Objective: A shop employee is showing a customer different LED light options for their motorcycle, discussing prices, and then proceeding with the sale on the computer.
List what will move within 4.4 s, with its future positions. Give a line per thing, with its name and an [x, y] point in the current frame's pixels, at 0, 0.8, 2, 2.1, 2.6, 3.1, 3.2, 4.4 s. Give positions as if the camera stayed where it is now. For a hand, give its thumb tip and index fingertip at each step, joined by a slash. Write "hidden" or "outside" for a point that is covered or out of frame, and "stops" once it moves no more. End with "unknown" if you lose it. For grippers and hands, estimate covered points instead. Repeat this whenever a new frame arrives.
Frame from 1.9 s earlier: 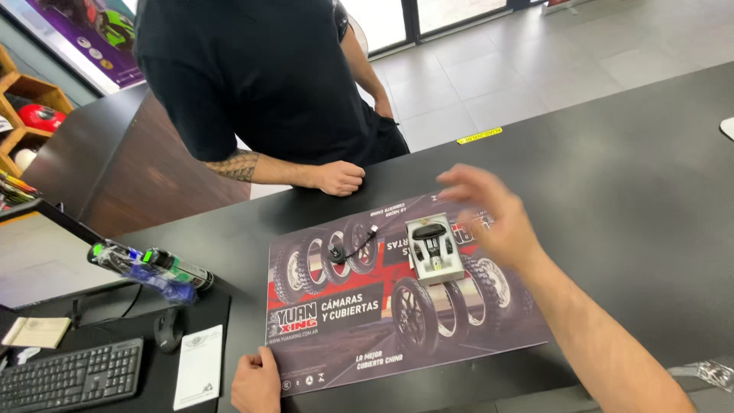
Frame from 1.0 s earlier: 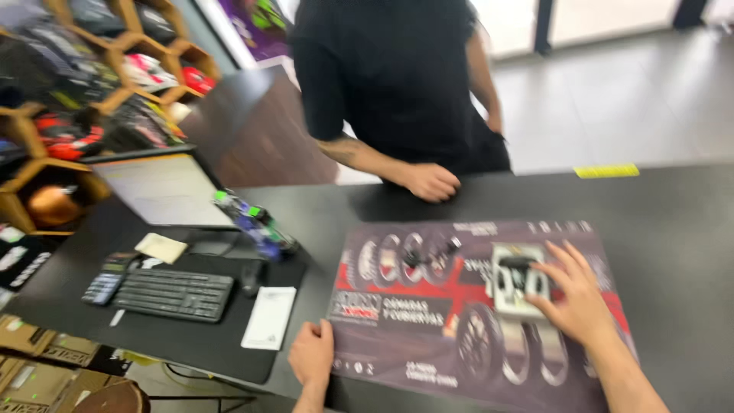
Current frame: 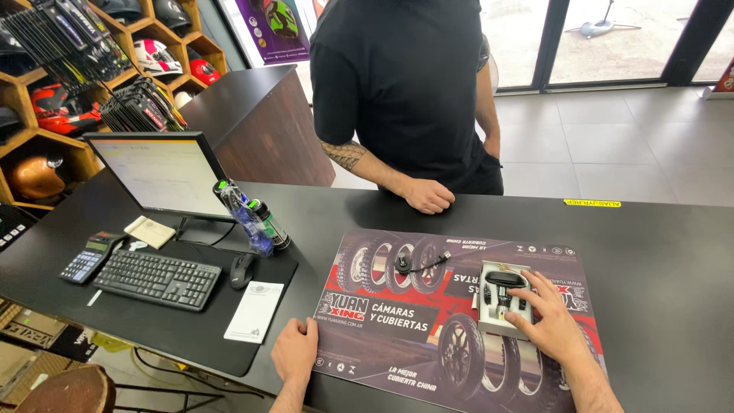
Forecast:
right hand: [506, 315]/[507, 295] [509, 312]/[509, 299] [513, 310]/[517, 296] [514, 310]/[517, 296] [516, 310]/[521, 298] [518, 315]/[516, 298] [513, 312]/[514, 300] [469, 362]/[471, 320]

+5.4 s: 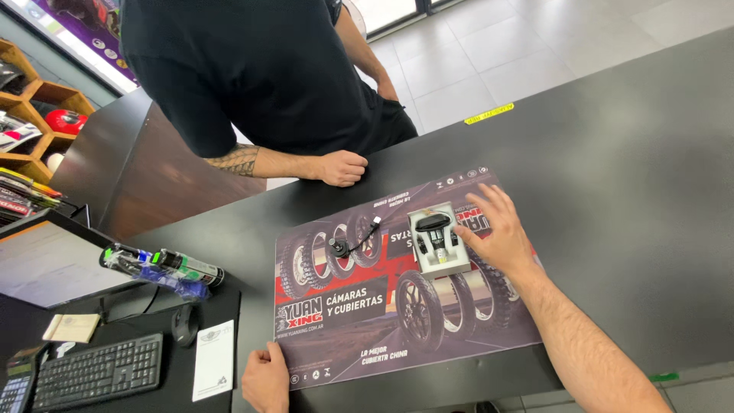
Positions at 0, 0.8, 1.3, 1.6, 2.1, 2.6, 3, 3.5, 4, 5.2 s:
right hand: [456, 229]/[468, 197] [453, 232]/[454, 209] [446, 251]/[444, 237] [460, 234]/[460, 207] [489, 199]/[485, 205] [488, 204]/[484, 215] [486, 207]/[504, 180] [489, 226]/[492, 179] [475, 214]/[471, 213] [469, 215]/[465, 225]

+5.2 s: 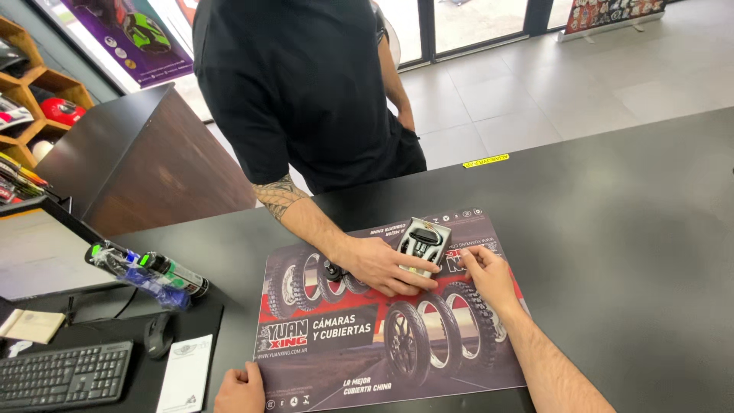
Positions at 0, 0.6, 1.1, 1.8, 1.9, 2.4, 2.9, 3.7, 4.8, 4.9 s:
right hand: [464, 252]/[459, 261] [464, 252]/[458, 260] [465, 254]/[460, 262] [465, 252]/[460, 261] [466, 255]/[460, 263] [454, 271]/[446, 255] [450, 273]/[441, 260] [542, 239]/[499, 218] [438, 280]/[437, 273] [435, 285]/[436, 278]

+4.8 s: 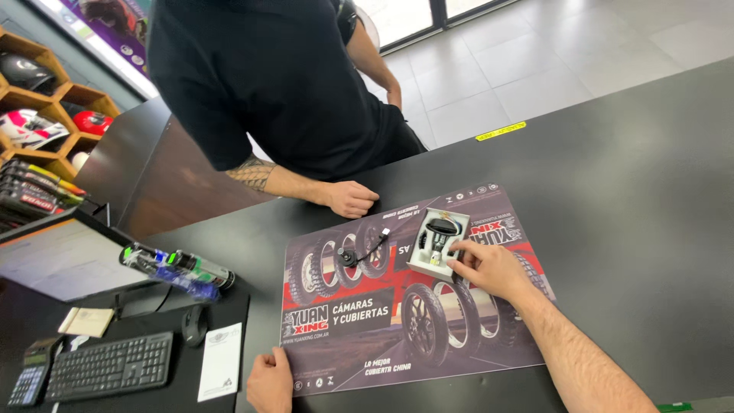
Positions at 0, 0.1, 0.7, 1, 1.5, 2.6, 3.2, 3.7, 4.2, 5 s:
right hand: [452, 262]/[452, 254] [450, 267]/[451, 260] [453, 268]/[450, 243] [455, 262]/[451, 237] [473, 236]/[476, 250] [475, 240]/[473, 249] [357, 322]/[357, 284] [471, 269]/[467, 280] [569, 246]/[561, 255] [575, 250]/[563, 264]

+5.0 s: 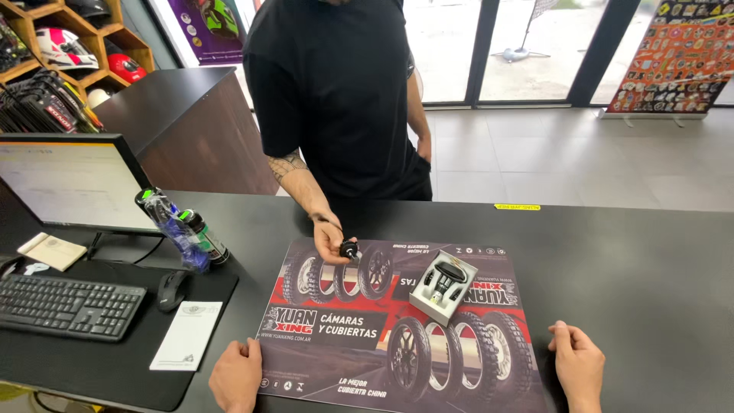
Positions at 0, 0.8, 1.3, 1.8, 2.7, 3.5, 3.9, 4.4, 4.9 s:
left hand: [247, 342]/[250, 365] [248, 342]/[249, 362] [247, 340]/[249, 359] [248, 341]/[247, 362] [248, 342]/[248, 364] [247, 343]/[249, 364] [248, 342]/[249, 364] [243, 340]/[242, 351] [368, 363]/[348, 319]
right hand: [561, 326]/[547, 335] [561, 324]/[547, 335] [560, 323]/[546, 334] [562, 325]/[547, 338] [563, 326]/[549, 337] [563, 328]/[550, 339] [562, 328]/[551, 337] [443, 337]/[452, 316] [453, 331]/[458, 322]

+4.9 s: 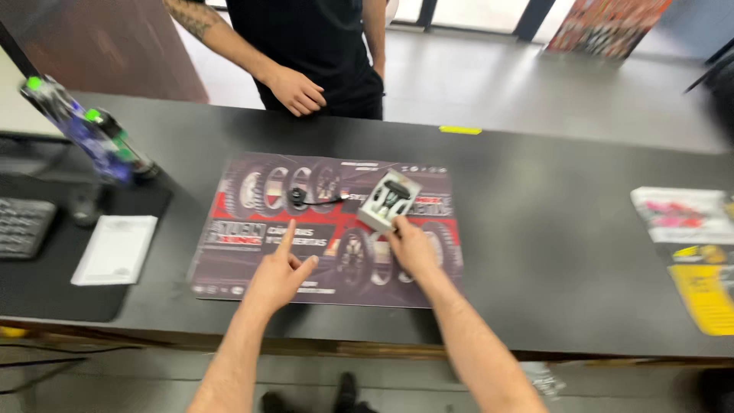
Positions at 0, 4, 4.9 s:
open white box with LED headlight bulb: [389, 201] [383, 408] [360, 307]
left hand: [308, 261]/[288, 225] outside [347, 397]/[346, 401]
right hand: [385, 237]/[390, 230] outside [366, 311]/[366, 308]

